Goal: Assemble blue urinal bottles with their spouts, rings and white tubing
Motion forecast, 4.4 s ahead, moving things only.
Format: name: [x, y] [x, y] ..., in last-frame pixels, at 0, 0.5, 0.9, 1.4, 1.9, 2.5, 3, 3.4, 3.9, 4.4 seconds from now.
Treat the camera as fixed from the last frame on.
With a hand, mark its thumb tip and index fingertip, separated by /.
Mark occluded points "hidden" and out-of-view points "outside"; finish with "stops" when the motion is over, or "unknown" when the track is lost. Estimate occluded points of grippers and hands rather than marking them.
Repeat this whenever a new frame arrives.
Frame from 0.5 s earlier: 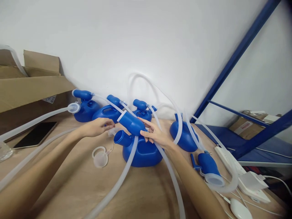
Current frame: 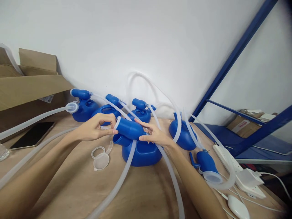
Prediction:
blue spout: [130, 129] [133, 123] [128, 124] [118, 120] [115, 117] [123, 125] [122, 134] [135, 135] [146, 135] [149, 132]
white ring: [117, 123] [99, 134] [90, 154] stops
white flexible tube: [171, 172] [172, 172] [172, 175] [176, 184] [179, 184] [184, 187] [188, 191] [203, 189] [198, 214] [194, 211]
left hand: [121, 130]/[112, 131] [105, 115]/[104, 120] [120, 126]/[120, 110] [113, 106]/[107, 111] [109, 105]/[97, 112] [121, 121]/[112, 115] [125, 137]/[117, 123] unknown
right hand: [137, 139]/[133, 117] [140, 131]/[137, 115] [136, 140]/[133, 116] [137, 133]/[140, 126] [149, 122]/[146, 121] [141, 129]/[143, 121] [140, 145]/[163, 141] [204, 105]/[221, 125] [156, 138]/[154, 134] [155, 137]/[149, 122]

